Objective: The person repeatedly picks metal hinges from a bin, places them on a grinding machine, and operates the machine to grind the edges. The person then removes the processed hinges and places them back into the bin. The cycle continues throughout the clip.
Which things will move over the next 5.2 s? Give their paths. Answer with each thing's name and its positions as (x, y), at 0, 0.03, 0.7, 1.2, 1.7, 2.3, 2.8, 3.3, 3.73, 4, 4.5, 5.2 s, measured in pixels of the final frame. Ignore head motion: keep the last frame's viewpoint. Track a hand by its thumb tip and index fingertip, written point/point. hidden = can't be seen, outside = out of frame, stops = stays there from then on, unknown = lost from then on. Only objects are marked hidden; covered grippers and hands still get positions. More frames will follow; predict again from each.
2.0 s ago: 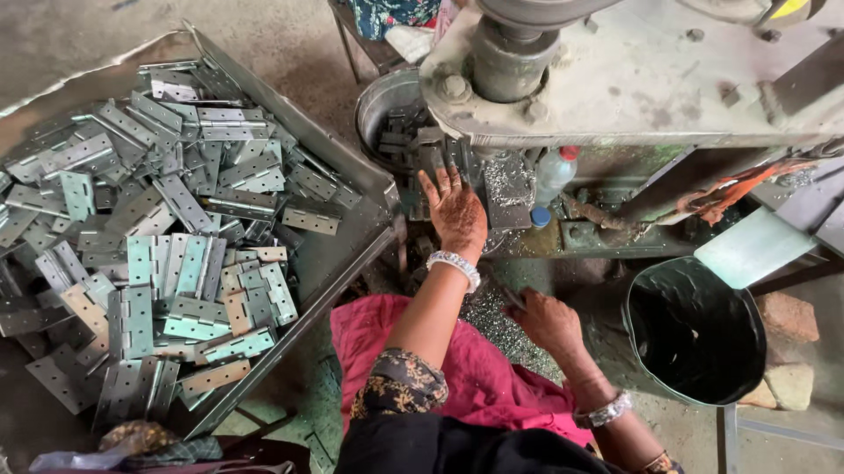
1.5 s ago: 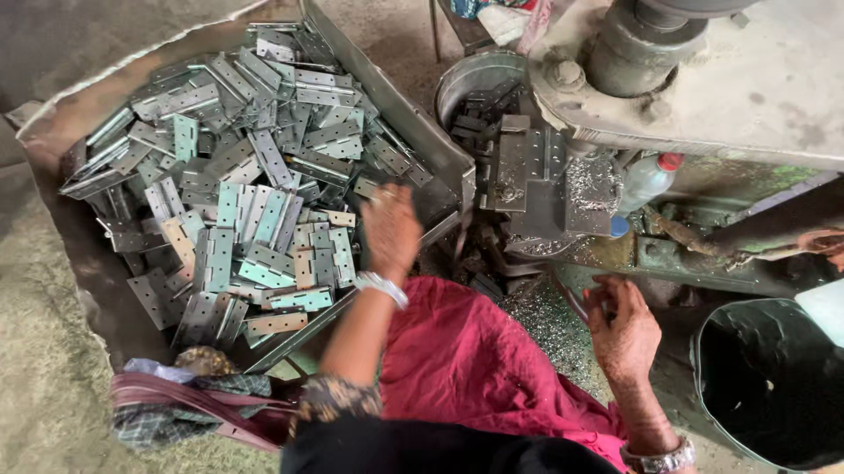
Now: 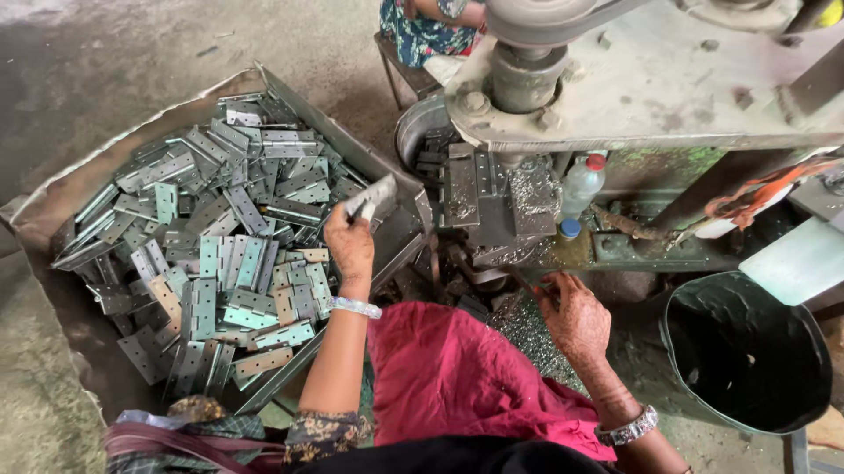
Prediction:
bent metal machine lever: (525, 283) (524, 284) (529, 292) (528, 300) (529, 318) (530, 305) (524, 293) (527, 293) (522, 286) (521, 287) (529, 315) (532, 310)
steel hinge: (371, 199) (370, 191) (466, 219) (472, 203) (469, 196) (465, 179) (466, 195) (481, 204) (483, 216) (485, 221) (476, 206) (477, 196)
left hand: (364, 214)/(361, 203) (365, 212)/(363, 197) (472, 249)/(479, 228) (497, 234)/(479, 220) (498, 228)/(485, 209) (485, 219)/(480, 209) (494, 234)/(479, 212) (505, 213)/(494, 209) (500, 253)/(487, 212) (504, 248)/(479, 234) (501, 233)/(481, 216) (495, 225)/(486, 206)
right hand: (539, 296)/(549, 284) (539, 297)/(548, 283) (532, 305)/(546, 285) (528, 331)/(549, 318) (530, 324)/(549, 325) (528, 326)/(548, 324) (532, 321)/(549, 310) (536, 317)/(550, 303) (534, 308)/(548, 290) (528, 312)/(547, 289) (533, 331)/(551, 328) (529, 330)/(550, 327)

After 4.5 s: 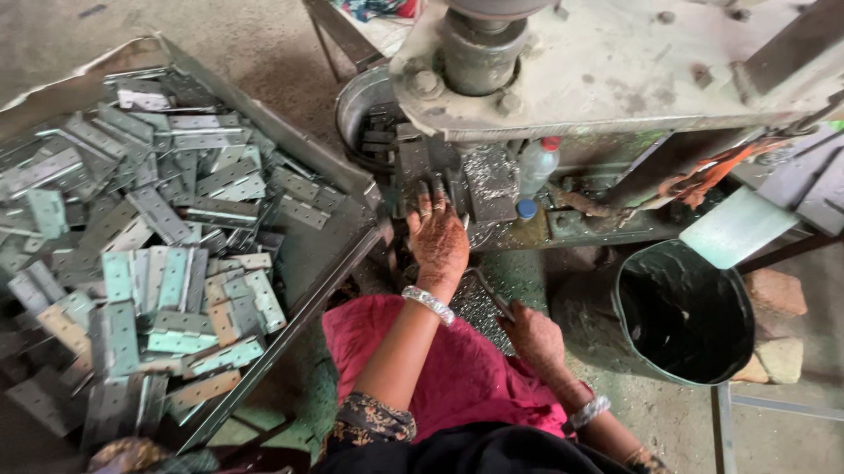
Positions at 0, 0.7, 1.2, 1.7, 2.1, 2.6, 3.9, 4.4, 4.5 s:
bent metal machine lever: (494, 298) (496, 292) (496, 297) (498, 296) (493, 271) (483, 264) (495, 257) (493, 297) (492, 279)
steel hinge: (438, 192) (439, 182) (431, 172) (425, 164) (441, 157) (441, 157) (441, 157) hidden hidden
steel hinge: (297, 186) (297, 186) (297, 186) (297, 186) (281, 171) (328, 227) (446, 207) (438, 190) (436, 185)
left hand: (465, 219)/(443, 201) (458, 210)/(447, 190) (454, 200)/(439, 170) (453, 197)/(438, 178) (304, 188)/(299, 160) (328, 238)/(327, 222) (457, 239)/(450, 229) (456, 217)/(445, 206) (457, 209)/(445, 198)
right hand: (499, 313)/(516, 308) (495, 312)/(514, 307) (499, 311)/(515, 307) (500, 320)/(516, 312) (506, 269)/(515, 248) (468, 271)/(466, 248) (508, 259)/(512, 252) (502, 315)/(514, 310) (507, 301)/(515, 304)

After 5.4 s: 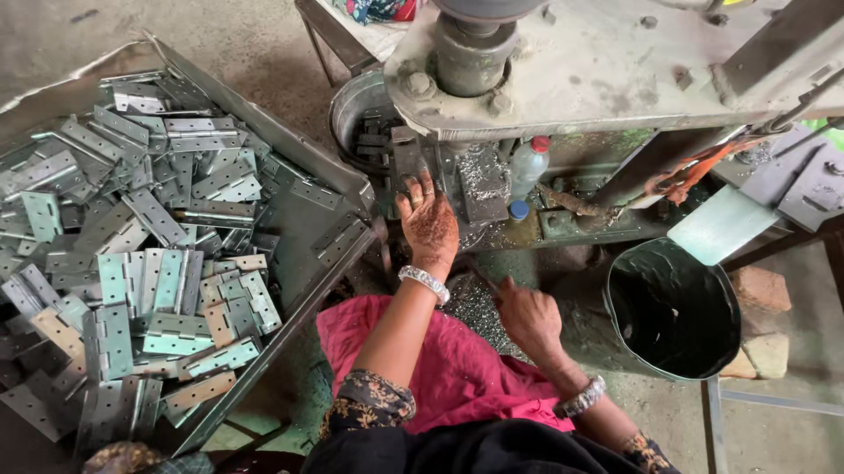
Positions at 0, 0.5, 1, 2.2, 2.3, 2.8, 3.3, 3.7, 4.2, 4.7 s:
bent metal machine lever: (489, 282) (486, 295) (479, 262) (485, 289) (486, 287) (486, 280) (486, 294) (488, 296) (480, 258) (490, 273)
steel hinge: (422, 175) (420, 162) (423, 232) (430, 199) (431, 194) (427, 182) (427, 170) (425, 163) (431, 157) (431, 157)
steel hinge: (340, 242) (340, 242) (340, 242) (340, 242) (340, 242) (340, 242) (340, 242) (340, 242) (341, 241) (325, 234)
left hand: (441, 206)/(431, 176) (440, 191)/(435, 176) (443, 240)/(442, 223) (452, 212)/(436, 197) (453, 215)/(440, 202) (449, 206)/(440, 194) (443, 194)/(434, 181) (445, 188)/(435, 169) (356, 230)/(325, 201) (334, 232)/(316, 228)
right hand: (498, 310)/(508, 301) (497, 312)/(512, 302) (495, 268)/(506, 284) (493, 310)/(506, 301) (494, 304)/(509, 293) (489, 307)/(509, 304) (491, 303)/(507, 300) (494, 306)/(509, 299) (511, 277)/(513, 266) (503, 295)/(512, 287)

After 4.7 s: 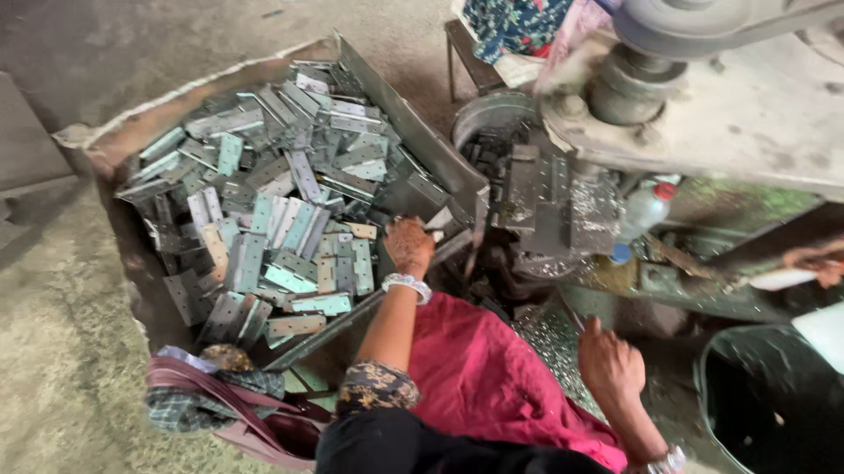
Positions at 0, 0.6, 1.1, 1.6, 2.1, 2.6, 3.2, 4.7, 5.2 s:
bent metal machine lever: (572, 312) (568, 308) (570, 322) (567, 322) (574, 309) (566, 322) (571, 305) (571, 326) (567, 330)
steel hinge: (435, 226) (549, 230) (543, 212) (540, 214) (541, 198) (540, 183) (548, 225) (540, 190) (539, 184)
left hand: (433, 231)/(419, 223) (569, 260)/(549, 230) (564, 241)/(542, 220) (557, 248)/(541, 226) (548, 229)/(544, 207) (549, 214)/(544, 193) (563, 254)/(561, 228) (556, 223)/(543, 204) (554, 220)/(548, 198)
right hand: (582, 339)/(594, 334) (584, 330)/(589, 312) (586, 357)/(591, 332) (583, 348)/(590, 336) (585, 349)/(588, 319) (586, 355)/(589, 335) (585, 327)/(589, 314) (577, 345)/(592, 338) (579, 356)/(592, 345)

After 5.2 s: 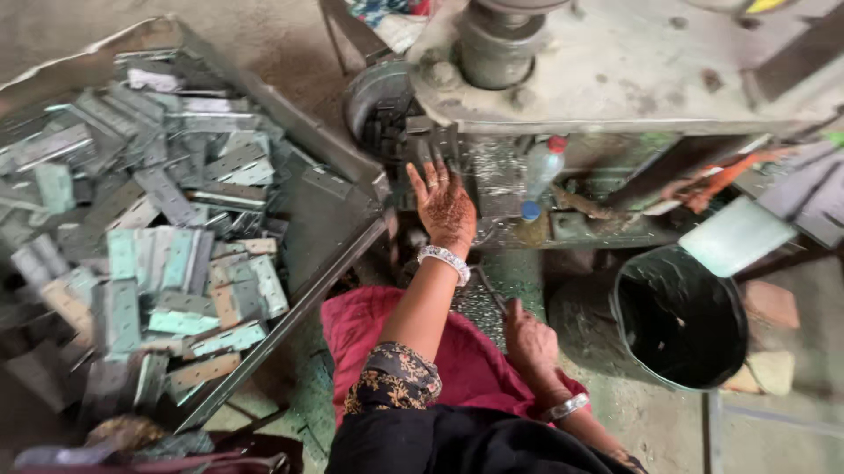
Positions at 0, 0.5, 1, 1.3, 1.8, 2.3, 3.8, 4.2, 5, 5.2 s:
bent metal machine lever: (493, 292) (490, 259) (487, 254) (511, 251) (511, 251) (511, 251) (497, 258) (490, 290) stops
steel hinge: (326, 183) (329, 188) (322, 209) (325, 219) (359, 242) (424, 279) (437, 196) (441, 187) (432, 169) (434, 157)
left hand: (461, 188)/(451, 167) (352, 210)/(350, 195) (333, 212)/(333, 210) (352, 219)/(332, 214) (360, 252)/(355, 221) (413, 277)/(416, 269) (465, 220)/(448, 213) (460, 210)/(447, 195) (451, 197)/(443, 180) (453, 186)/(444, 165)
right hand: (509, 312)/(519, 299) (508, 275)/(518, 275) (493, 264)/(506, 253) (427, 284)/(433, 267) (404, 296)/(415, 241) (435, 294)/(435, 267) (503, 276)/(507, 263) (505, 298)/(514, 306) (508, 307)/(510, 299) (500, 310)/(510, 301)

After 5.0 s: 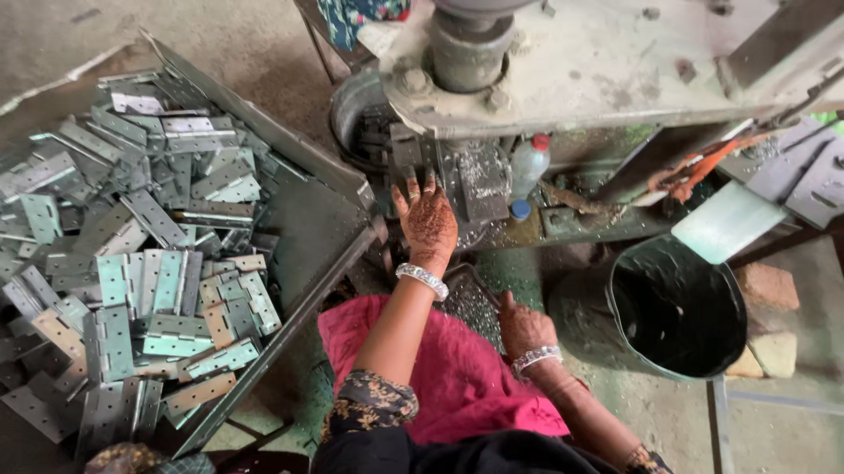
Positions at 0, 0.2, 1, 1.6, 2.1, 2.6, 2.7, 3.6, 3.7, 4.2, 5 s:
bent metal machine lever: (484, 287) (484, 291) (483, 267) (486, 288) (486, 295) (487, 279) (484, 288) (482, 268) (479, 267) (478, 267) (495, 243)
steel hinge: (422, 175) (423, 163) (444, 189) (433, 190) (431, 193) (425, 173) (426, 170) (432, 156) stops
steel hinge: hidden hidden hidden hidden hidden hidden hidden (224, 285) (225, 287) (291, 252) (429, 290)
left hand: (443, 202)/(434, 185) (444, 191)/(434, 170) (468, 200)/(460, 199) (455, 213)/(439, 198) (449, 219)/(440, 206) (446, 205)/(440, 194) (446, 197)/(437, 184) (281, 286)/(221, 292) (270, 298)/(224, 293) (301, 247)/(299, 252) (418, 289)/(414, 277)
right hand: (508, 308)/(510, 299) (501, 312)/(510, 301) (496, 271)/(503, 278) (500, 306)/(512, 300) (486, 303)/(504, 300) (488, 303)/(507, 303) (488, 308)/(503, 311) (494, 282)/(506, 268) (494, 282)/(505, 266) (490, 285)/(502, 264) (432, 300)/(429, 298)

